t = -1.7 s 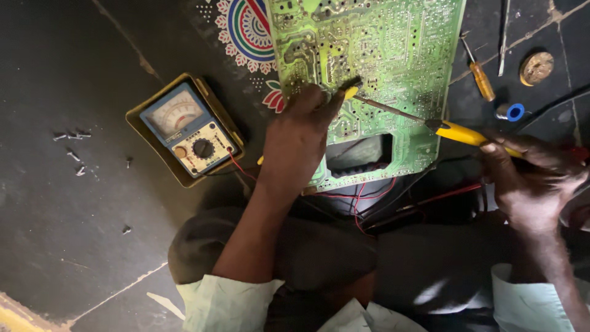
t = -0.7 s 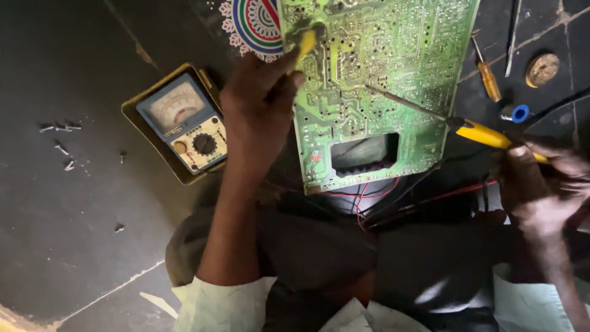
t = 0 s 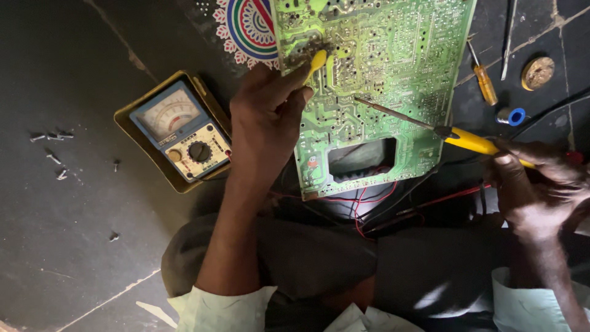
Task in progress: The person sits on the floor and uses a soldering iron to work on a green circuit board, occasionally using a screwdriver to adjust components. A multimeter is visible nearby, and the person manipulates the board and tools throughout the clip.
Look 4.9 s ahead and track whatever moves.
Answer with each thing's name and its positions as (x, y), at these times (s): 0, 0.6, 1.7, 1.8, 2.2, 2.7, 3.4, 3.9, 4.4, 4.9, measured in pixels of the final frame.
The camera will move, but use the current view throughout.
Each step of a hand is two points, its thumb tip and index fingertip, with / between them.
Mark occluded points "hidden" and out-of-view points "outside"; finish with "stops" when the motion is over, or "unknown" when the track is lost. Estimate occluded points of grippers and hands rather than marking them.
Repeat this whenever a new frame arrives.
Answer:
yellow-handled soldering iron: (454, 136) (453, 138) (455, 138) (454, 138) (453, 137) (454, 139) (488, 132) (472, 137) (454, 139) (451, 138)
yellow toothbrush: (315, 64) (351, 96) (313, 63) (321, 67) (329, 78) (340, 90) (351, 116) (348, 134) (316, 69) (325, 76)
left hand: (309, 94)/(306, 64) (336, 118)/(345, 96) (304, 93)/(300, 69) (309, 96)/(308, 69) (316, 104)/(319, 76) (328, 112)/(333, 87) (326, 134)/(345, 119) (328, 129)/(341, 116) (308, 96)/(306, 68) (315, 101)/(316, 75)
right hand: (502, 150)/(500, 145) (502, 154)/(502, 148) (510, 153)/(509, 143) (508, 155)/(505, 144) (505, 155)/(504, 152) (503, 154)/(501, 152) (544, 154)/(541, 156) (534, 155)/(529, 163) (502, 160)/(505, 157) (491, 156)/(496, 152)

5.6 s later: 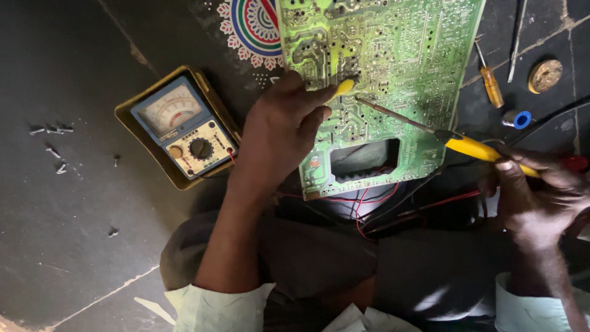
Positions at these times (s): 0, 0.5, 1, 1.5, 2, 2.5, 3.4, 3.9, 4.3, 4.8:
yellow-handled soldering iron: (455, 142) (456, 142) (453, 141) (517, 136) (472, 143) (456, 142) (449, 153) (453, 149) (450, 153) (441, 160)
yellow toothbrush: (341, 89) (343, 93) (350, 97) (352, 147) (357, 149) (327, 68) (336, 79) (339, 84) (340, 86) (343, 91)
left hand: (328, 114)/(333, 84) (331, 115)/(337, 88) (335, 116)/(344, 98) (336, 140)/(352, 128) (341, 147)/(347, 134) (317, 100)/(317, 68) (325, 106)/(327, 77) (327, 109)/(331, 80) (327, 110)/(331, 82) (330, 114)/(335, 85)
right hand: (501, 159)/(500, 152) (495, 163)/(502, 158) (497, 162)/(502, 151) (562, 160)/(554, 165) (532, 155)/(524, 154) (506, 165)/(511, 161) (489, 182)/(495, 179) (494, 174)/(502, 166) (490, 180)/(495, 178) (490, 193)/(484, 188)

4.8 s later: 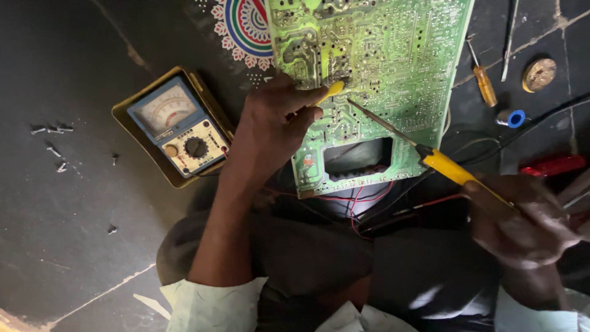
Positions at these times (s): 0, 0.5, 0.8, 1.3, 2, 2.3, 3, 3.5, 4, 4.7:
yellow-handled soldering iron: (433, 159) (432, 161) (431, 161) (432, 160) (460, 158) (486, 148) (441, 154) (439, 154) stops
yellow toothbrush: (333, 90) (333, 93) (334, 94) (339, 101) (341, 114) (343, 152) (321, 75) (327, 85) (330, 89) (332, 92)
left hand: (321, 113)/(325, 84) (320, 115)/(326, 88) (318, 114)/(326, 89) (325, 122)/(333, 97) (323, 132)/(330, 126) (329, 147)/(336, 138) (311, 103)/(311, 74) (314, 109)/(319, 83) (320, 112)/(323, 85) (321, 114)/(325, 87)
right hand: (481, 192)/(474, 186) (470, 191)/(471, 201) (477, 190)/(470, 193) (476, 189)/(476, 183) (510, 184)/(513, 176) (533, 191)/(530, 184) (480, 179)/(486, 177) (472, 181)/(480, 178) (477, 183)/(477, 181) (475, 183)/(482, 179)

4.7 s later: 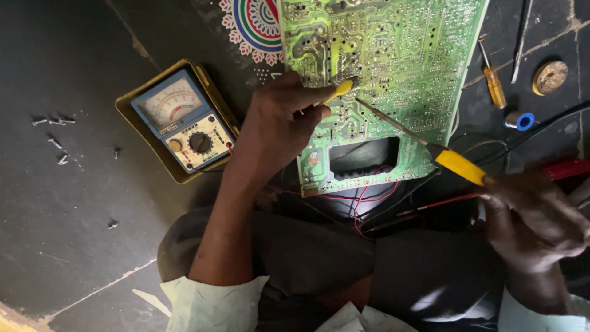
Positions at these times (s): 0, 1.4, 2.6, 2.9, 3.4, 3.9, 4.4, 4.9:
yellow-handled soldering iron: (444, 157) (451, 150) (450, 146) (519, 136) (464, 147) (453, 147) (451, 150) (450, 154)
yellow toothbrush: (341, 89) (342, 94) (351, 101) (340, 93) (334, 90) (325, 63) (336, 74) (345, 90)
left hand: (329, 112)/(334, 84) (330, 115)/(336, 90) (333, 121)/(345, 102) (321, 132)/(333, 117) (315, 120)/(323, 104) (315, 94)/(315, 62) (324, 101)/(327, 73) (334, 113)/(338, 87)
right hand: (483, 186)/(490, 182) (496, 176)/(497, 165) (500, 169)/(496, 166) (569, 173)/(554, 182) (515, 173)/(518, 170) (500, 170)/(506, 162) (493, 173)/(499, 164) (484, 179)/(492, 172)

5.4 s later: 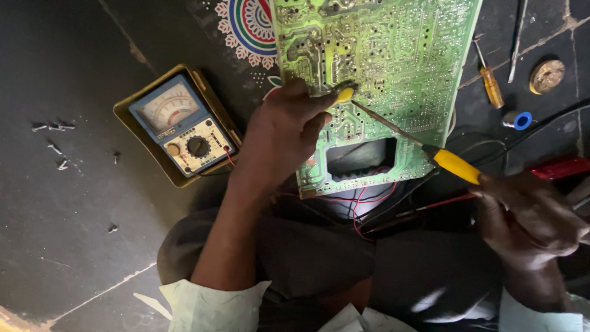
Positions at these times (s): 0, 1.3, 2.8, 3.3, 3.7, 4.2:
yellow-handled soldering iron: (442, 158) (450, 153) (445, 151) (449, 147) (448, 146) (520, 136)
yellow toothbrush: (342, 97) (311, 51) (327, 65) (341, 87) (345, 93) (346, 122)
left hand: (330, 119)/(336, 93) (305, 83)/(301, 55) (318, 95)/(318, 66) (329, 112)/(334, 83) (332, 113)/(340, 94) (321, 135)/(323, 134)
right hand: (479, 185)/(486, 177) (490, 181)/(500, 175) (484, 178)/(491, 176) (494, 172)/(501, 159) (491, 168)/(495, 156) (560, 169)/(551, 168)

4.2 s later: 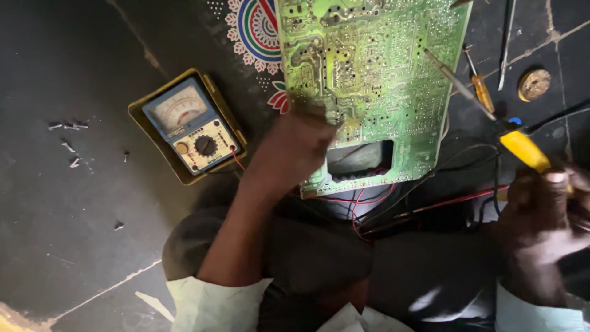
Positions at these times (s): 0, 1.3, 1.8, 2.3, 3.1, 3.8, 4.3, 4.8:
yellow-handled soldering iron: (509, 138) (444, 150) (441, 153) (440, 153) (447, 152) (435, 160) (433, 161) (441, 154)
yellow toothbrush: (347, 124) (332, 82) (343, 95) (348, 101) (315, 65) (328, 77) (336, 87) (337, 91)
left hand: (323, 136)/(324, 135) (322, 106)/(324, 81) (331, 118)/(336, 92) (333, 119)/(343, 100) (308, 101)/(309, 76) (319, 104)/(321, 77) (326, 109)/(328, 85) (327, 114)/(331, 88)
right hand: (547, 169)/(538, 168) (484, 173)/(491, 168) (477, 175)/(484, 170) (475, 175)/(481, 170) (490, 183)/(495, 178) (481, 186)/(475, 185) (476, 189)/(475, 189) (484, 177)/(488, 170)

